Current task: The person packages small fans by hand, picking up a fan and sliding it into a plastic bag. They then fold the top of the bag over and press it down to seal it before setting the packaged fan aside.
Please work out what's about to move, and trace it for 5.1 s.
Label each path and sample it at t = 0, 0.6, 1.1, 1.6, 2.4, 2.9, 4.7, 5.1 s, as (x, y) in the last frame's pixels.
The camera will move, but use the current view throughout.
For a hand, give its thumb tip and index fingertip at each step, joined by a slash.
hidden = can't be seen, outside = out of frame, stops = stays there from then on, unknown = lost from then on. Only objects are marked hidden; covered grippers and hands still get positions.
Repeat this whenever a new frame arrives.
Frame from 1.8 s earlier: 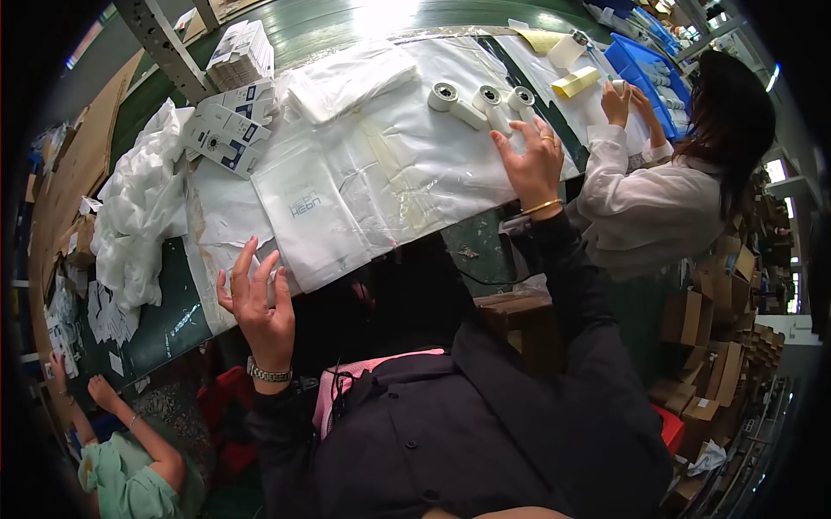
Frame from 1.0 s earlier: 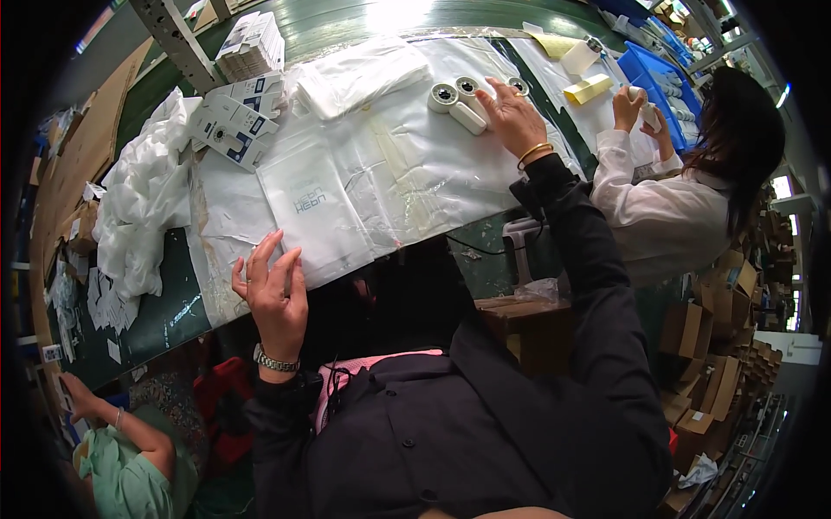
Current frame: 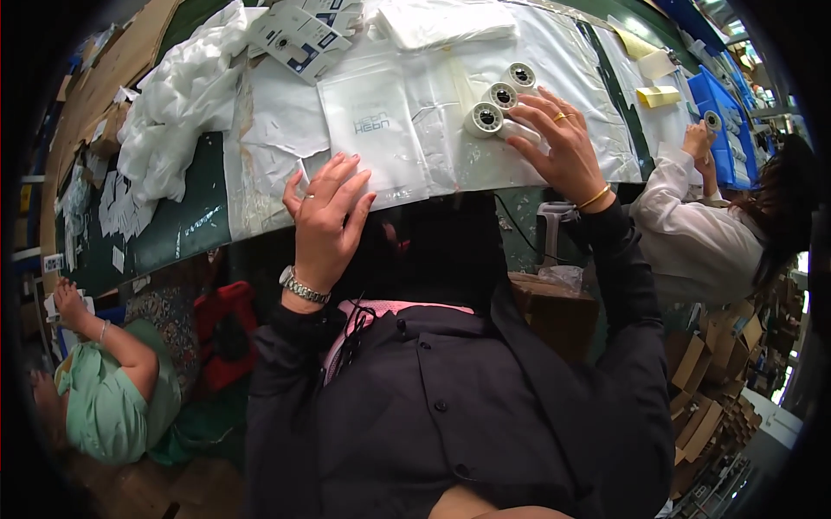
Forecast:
white handheld fan: (499, 123) (482, 129) stops
right hand: (510, 134)/(514, 103) (460, 155)/(467, 133) (472, 183)/(476, 178) (515, 205)/(522, 194) (567, 258)/(572, 252) (465, 181)/(470, 175) (598, 229)/(608, 228) (526, 168)/(534, 157)

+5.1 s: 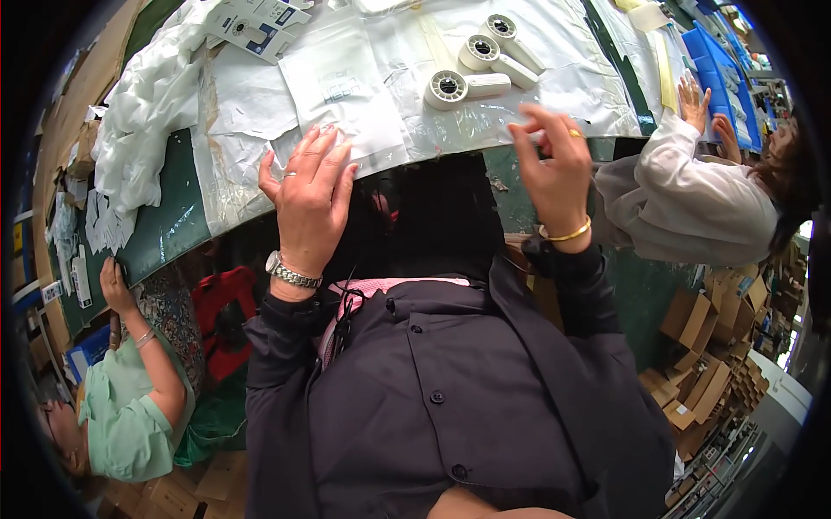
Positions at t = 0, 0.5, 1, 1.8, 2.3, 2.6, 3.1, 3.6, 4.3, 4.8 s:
white handheld fan: (464, 88) (464, 93) (445, 124) (391, 173) (388, 174) (378, 155) (369, 141) (365, 134) (340, 101) (345, 93)
frosted plastic bag: (345, 101) (345, 101) (351, 109) (344, 104) (353, 98) (350, 96) (345, 102) (340, 104) (330, 109) (341, 103)
left hand: (352, 168)/(349, 145) (351, 164)/(349, 142) (350, 162)/(351, 151) (347, 140)/(346, 137) (345, 132)/(346, 125) (350, 139)/(349, 125) (370, 186)/(365, 165) (360, 178)/(371, 183) (357, 184)/(365, 198) (367, 182)/(371, 198)
right hand: (515, 124)/(523, 112) (431, 110)/(461, 77) (437, 139)/(440, 100) (412, 202)/(391, 166) (402, 203)/(381, 162) (384, 190)/(374, 134) (379, 173)/(382, 105) (376, 164)/(376, 101) (371, 120)/(353, 88) (387, 107)/(361, 70)

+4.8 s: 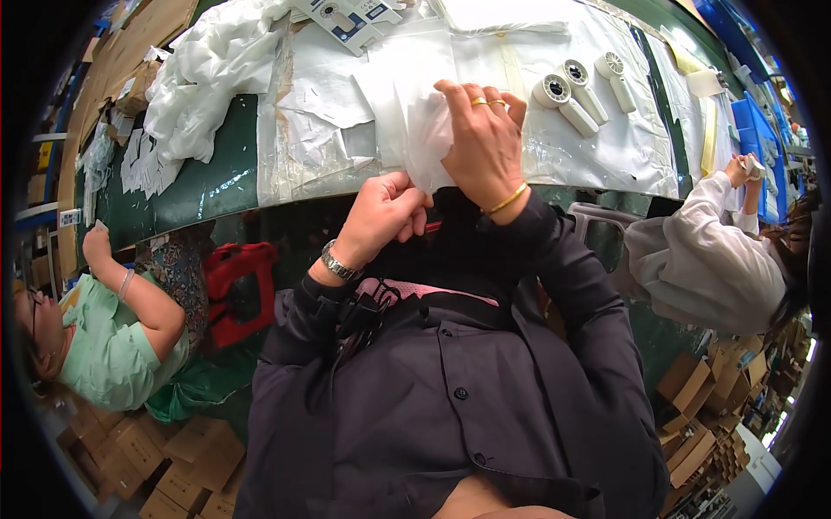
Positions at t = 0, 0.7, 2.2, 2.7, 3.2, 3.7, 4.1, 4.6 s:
white handheld fan: (422, 101) (426, 100) (426, 109) (427, 109) (428, 108) (423, 124) stops
frosted plastic bag: (418, 110) (422, 126) (421, 135) (421, 126) (423, 125) (416, 144) stops
clear adhesive backing strip: hidden hidden hidden hidden (404, 202) (562, 239) hidden hidden
left hand: (423, 191)/(424, 206) (391, 175)/(398, 201) (396, 190)/(400, 207) (395, 182)/(406, 207) (399, 182)/(408, 204) (369, 190)/(377, 210) (343, 193)/(342, 176) (373, 193)/(393, 179)
right hand: (456, 124)/(441, 83) (457, 184)/(466, 188) (447, 201)/(455, 195) (405, 205)/(410, 194) (411, 210)/(418, 202) (566, 210)/(570, 208) (580, 207)/(589, 205) (452, 202)/(440, 190)

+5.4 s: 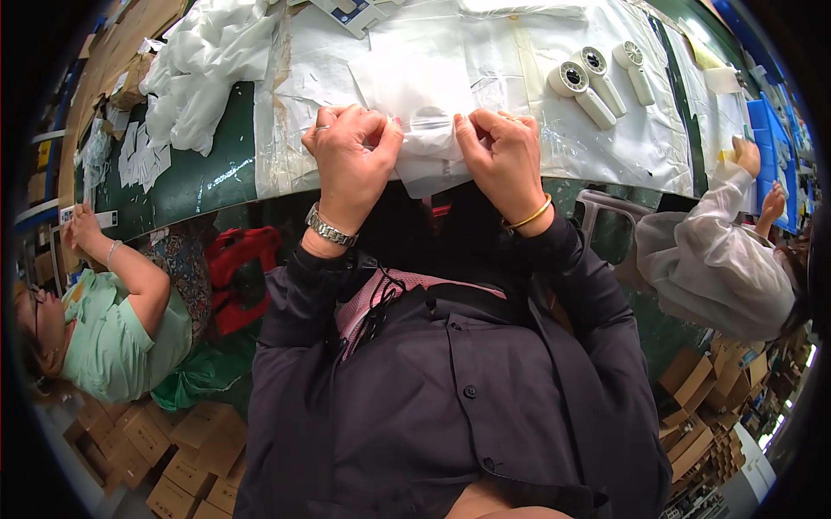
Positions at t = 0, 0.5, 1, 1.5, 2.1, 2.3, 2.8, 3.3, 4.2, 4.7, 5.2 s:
white handheld fan: (426, 108) (424, 105) (431, 96) (251, 101) (215, 116) stops
white handheld fan: (579, 90) (579, 90) (579, 90) (579, 90) (579, 90) (571, 83) (550, 121) (556, 118) (456, 165) (458, 164) (451, 185)
frosted plastic bag: (422, 104) (421, 100) (427, 87) (273, 88) (215, 121) stops
frosted plastic bag: hidden hidden hidden (430, 117) (430, 117) (436, 109) (434, 101) (434, 103) (438, 96) (431, 96) (438, 94)
left hand: (399, 126)/(389, 137) (398, 117)/(381, 119) (455, 136)/(414, 98) (261, 98)/(234, 104) (411, 144)/(381, 92) (437, 144)/(434, 95) (420, 144)/(433, 113) (423, 171)/(425, 158) (421, 138)/(418, 132) (422, 149)/(419, 143) (420, 133)/(411, 127)
right hand: (453, 118)/(470, 137) (449, 124)/(463, 132) (460, 130)/(463, 112) (460, 124)/(464, 118) (530, 92)/(551, 72) (543, 78)/(574, 55) (520, 121)/(550, 86) (526, 124)/(554, 104) (456, 197)/(470, 157) (457, 201)/(487, 158) (458, 216)/(470, 175)

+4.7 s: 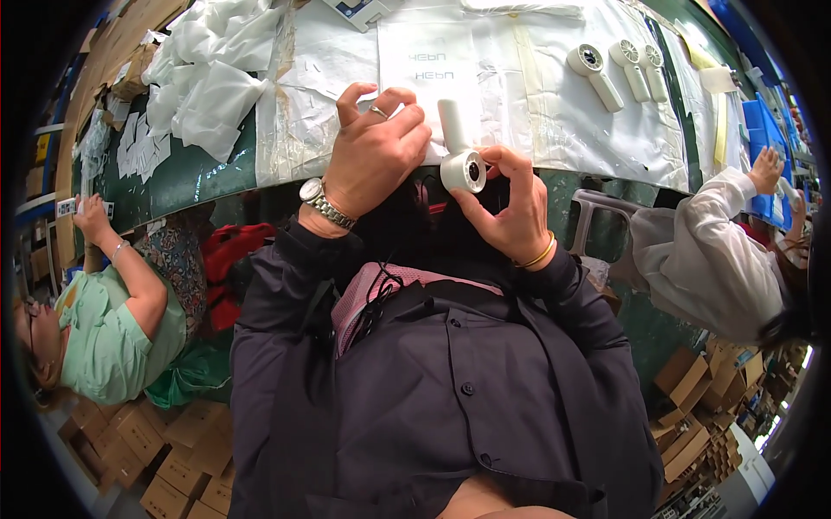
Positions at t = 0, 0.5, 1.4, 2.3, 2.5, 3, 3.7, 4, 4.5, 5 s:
white handheld fan: (460, 154) (453, 174) (451, 139) (443, 131) (451, 126) (444, 91) (440, 65) (449, 63) (443, 74) (443, 90)
frosted plastic bag: (434, 88) (440, 87) (440, 95) (446, 94) (451, 92) (447, 93) (448, 94) (450, 91) (448, 106) (453, 113)
left hand: (424, 140)/(421, 134) (422, 124)/(413, 118) (410, 147)/(403, 131) (433, 154)/(433, 163) (437, 158)/(444, 174) (441, 167)/(452, 187) (431, 160)/(434, 184) (420, 141)/(423, 166) (418, 165)/(423, 187) (420, 159)/(420, 184)
right hand: (458, 191)/(488, 149) (459, 205)/(472, 163) (445, 173)/(462, 123) (441, 160)/(469, 119) (441, 157)/(466, 117) (455, 123)/(459, 85) (498, 139)/(502, 112) (487, 135)/(500, 117) (495, 148)/(505, 137) (454, 178)/(458, 173)

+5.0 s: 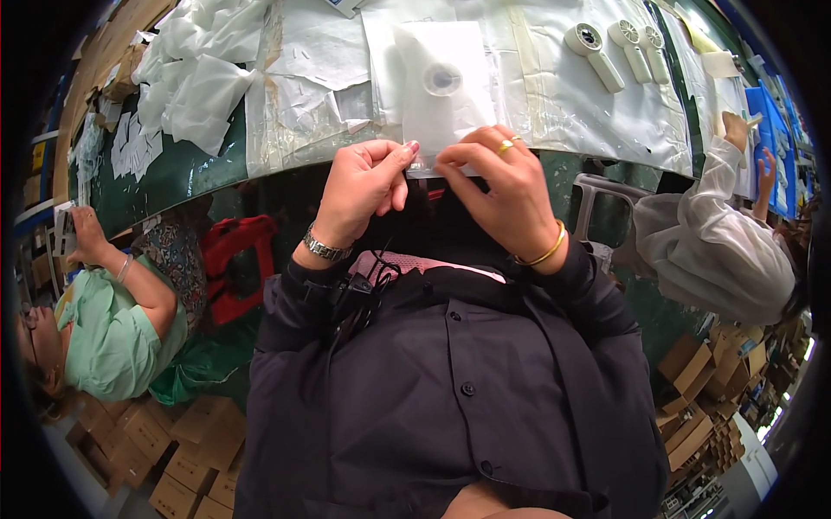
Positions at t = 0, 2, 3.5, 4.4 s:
white handheld fan: (432, 69) (427, 84) (403, 70) (438, 62)
frosted plastic bag: (447, 93) (438, 108) (406, 60) (440, 50)
left hand: (414, 143)/(414, 168) (400, 153)/(414, 135) (436, 82)/(396, 85) (457, 85)/(413, 76)
right hand: (449, 161)/(453, 155) (480, 150)/(468, 135) (455, 114)/(467, 79) (458, 114)/(463, 75)

